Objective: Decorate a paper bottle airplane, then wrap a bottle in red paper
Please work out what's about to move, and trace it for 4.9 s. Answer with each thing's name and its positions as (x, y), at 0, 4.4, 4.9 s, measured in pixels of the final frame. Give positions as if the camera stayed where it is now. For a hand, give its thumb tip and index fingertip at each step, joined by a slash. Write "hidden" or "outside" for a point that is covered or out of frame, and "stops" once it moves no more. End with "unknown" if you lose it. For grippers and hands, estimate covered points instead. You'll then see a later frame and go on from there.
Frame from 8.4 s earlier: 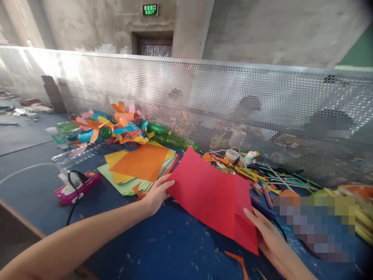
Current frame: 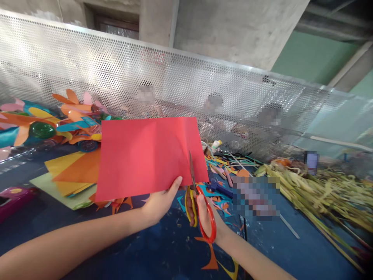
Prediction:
left hand: (179, 177)/(176, 176) (184, 188)/(183, 185) (184, 186)/(184, 182)
right hand: (194, 194)/(188, 211) (198, 190)/(186, 200) unknown

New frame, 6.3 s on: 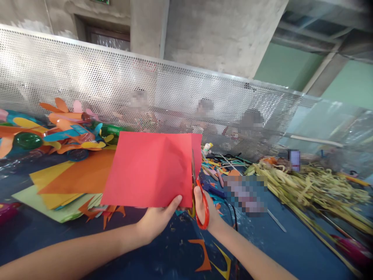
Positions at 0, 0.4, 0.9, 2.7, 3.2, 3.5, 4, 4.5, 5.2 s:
red paper sheet: (152, 170) (151, 170) (152, 172) (157, 174) (156, 174) (150, 175) (162, 178) (166, 184) (174, 186)
red and yellow scissors: (196, 190) (196, 189) hidden (205, 182) (204, 181) (203, 181) (198, 181) (208, 177) (218, 173)
red paper strip offcut: (198, 154) (195, 154) (197, 154) (205, 154) (207, 170) (208, 178) stops
left hand: (179, 194)/(177, 189) (178, 194)/(178, 189) (179, 196)/(178, 190) (185, 207)/(185, 219) (184, 206)/(184, 218) (178, 198)/(178, 203) (182, 200)/(178, 189) (154, 181)/(148, 172) (139, 209)/(152, 199)

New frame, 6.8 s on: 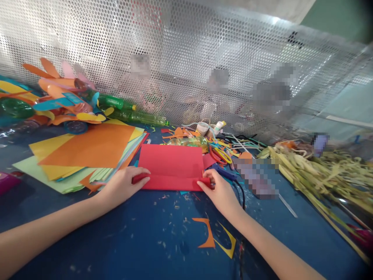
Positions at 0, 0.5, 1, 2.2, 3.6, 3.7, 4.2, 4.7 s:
left hand: (148, 177)/(149, 174) (149, 176)/(150, 171) (147, 177)/(150, 172) (144, 189)/(167, 192) (154, 202)/(165, 199) (153, 196)/(160, 199) (142, 184)/(139, 196) (139, 179)/(128, 193)
right hand: (200, 181)/(203, 178) (204, 180)/(206, 176) (204, 186)/(205, 186) (203, 187)/(206, 190) (199, 199)/(197, 204) (203, 198)/(205, 208) (210, 197)/(215, 208) (213, 196)/(217, 209)

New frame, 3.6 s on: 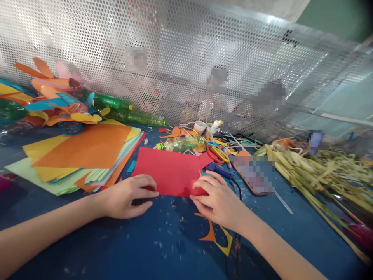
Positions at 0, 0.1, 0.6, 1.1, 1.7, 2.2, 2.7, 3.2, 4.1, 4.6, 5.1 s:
red paper sheet: (169, 173) (169, 173) (170, 173) (170, 173) (167, 173) (170, 175) (170, 183) (174, 171) (174, 164) (168, 164) (169, 165)
red and yellow scissors: (217, 152) (217, 152) (217, 152) (217, 152) (217, 152) (217, 152) (217, 152) (217, 152) (217, 152) (216, 152) (225, 146)
left hand: (150, 201)/(162, 198) (149, 195)/(157, 198) (138, 184)/(135, 196) (135, 179)/(124, 194) (155, 208)/(167, 197) (148, 187)/(145, 198) (150, 194)/(156, 172) (142, 139)/(138, 120) (165, 167)/(167, 164) stops
right hand: (195, 198)/(194, 203) (200, 197)/(202, 206) (207, 196)/(212, 206) (209, 194)/(214, 207) (180, 207)/(171, 197) (203, 194)/(208, 205) (184, 207)/(182, 185) (201, 186)/(198, 177) (201, 178)/(200, 170) (221, 156)/(221, 158) (214, 144)/(217, 149)

